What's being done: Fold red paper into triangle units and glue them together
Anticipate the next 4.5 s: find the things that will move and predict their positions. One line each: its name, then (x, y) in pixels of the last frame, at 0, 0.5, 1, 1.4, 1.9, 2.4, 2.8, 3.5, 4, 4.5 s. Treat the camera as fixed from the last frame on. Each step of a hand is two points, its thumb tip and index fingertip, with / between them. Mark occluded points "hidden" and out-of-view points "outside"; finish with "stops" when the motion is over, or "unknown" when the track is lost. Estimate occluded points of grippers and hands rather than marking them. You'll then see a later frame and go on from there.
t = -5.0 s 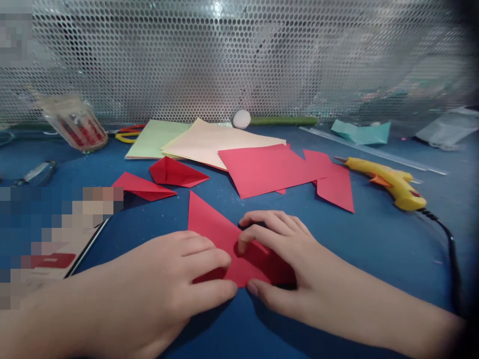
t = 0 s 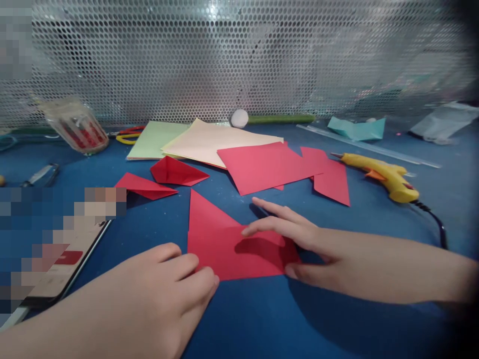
folded red paper sheet: (235, 249) (237, 251) (251, 237) (256, 272) (258, 297) (255, 295) (256, 293) (252, 295) (252, 297) (251, 300)
right hand: (290, 269)/(240, 235) (275, 218)/(252, 206) (282, 242)/(266, 234) (284, 217)/(254, 197) (259, 236)/(241, 238) (264, 238)/(242, 246) (254, 232)/(241, 242) (255, 247)/(256, 254) (251, 255)/(257, 263) (264, 248)/(258, 267)

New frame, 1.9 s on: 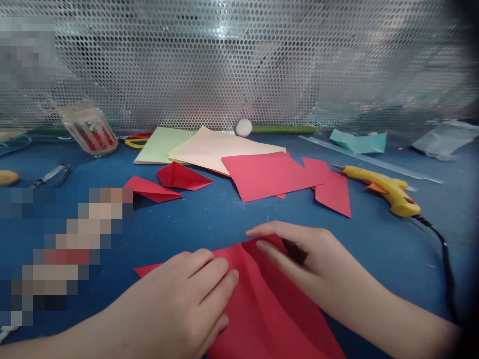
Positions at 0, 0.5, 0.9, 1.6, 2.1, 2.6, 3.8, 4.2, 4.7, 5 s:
left hand: (234, 303)/(238, 280) (229, 306)/(238, 261) (215, 287)/(238, 259) (208, 280)/(234, 264) (205, 302)/(240, 273) (207, 299)/(238, 268) (212, 293)/(239, 262) (213, 294)/(239, 261) (197, 302)/(236, 274) (202, 298)/(232, 279)
right hand: (261, 242)/(243, 244) (266, 245)/(244, 251) (256, 238)/(243, 248) (257, 254)/(257, 261) (253, 261)/(258, 270) (266, 255)/(260, 274) (260, 254)/(252, 269) (264, 255)/(251, 271) (267, 256)/(250, 270) (268, 256)/(253, 271)

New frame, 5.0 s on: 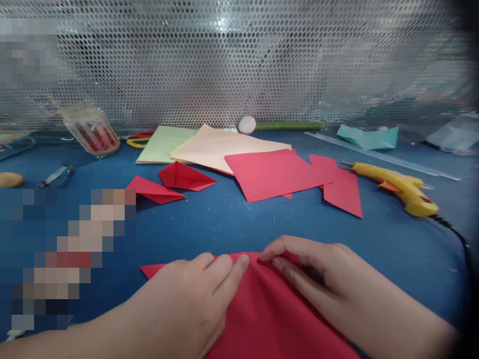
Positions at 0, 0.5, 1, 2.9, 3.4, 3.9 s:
folded red paper sheet: (258, 309) (260, 309) (262, 308) (261, 294) (302, 256) (225, 243)
left hand: (207, 301)/(238, 281) (216, 300)/(242, 277) (226, 297)/(244, 256) (224, 312)/(228, 280) (193, 281)/(203, 272) (243, 299)/(241, 317)
right hand: (276, 259)/(260, 275) (269, 264)/(260, 273) (273, 259)/(265, 276) (276, 232)/(267, 211) unknown

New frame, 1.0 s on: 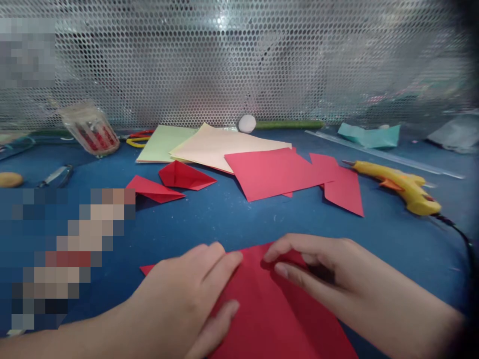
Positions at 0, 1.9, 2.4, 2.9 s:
folded red paper sheet: (262, 307) (261, 293) (302, 255) (224, 243)
left hand: (226, 297)/(244, 255) (224, 312)/(228, 279) (192, 280)/(203, 271) (243, 299)/(241, 317)
right hand: (274, 259)/(265, 275) (276, 231)/(267, 210) unknown

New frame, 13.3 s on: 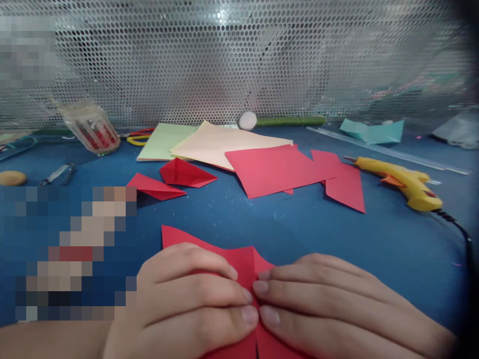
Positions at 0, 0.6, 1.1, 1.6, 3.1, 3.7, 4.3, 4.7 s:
folded red paper sheet: (243, 274) (244, 276) (239, 310) (248, 221) (244, 250) (239, 250) (226, 231) (224, 231)
left hand: (245, 334)/(259, 331) (244, 330)/(258, 317) (239, 317)/(253, 300) (221, 233)/(223, 207) (201, 265)/(240, 244) (204, 277)/(242, 249) (223, 274)/(249, 270) (237, 290)/(260, 277)

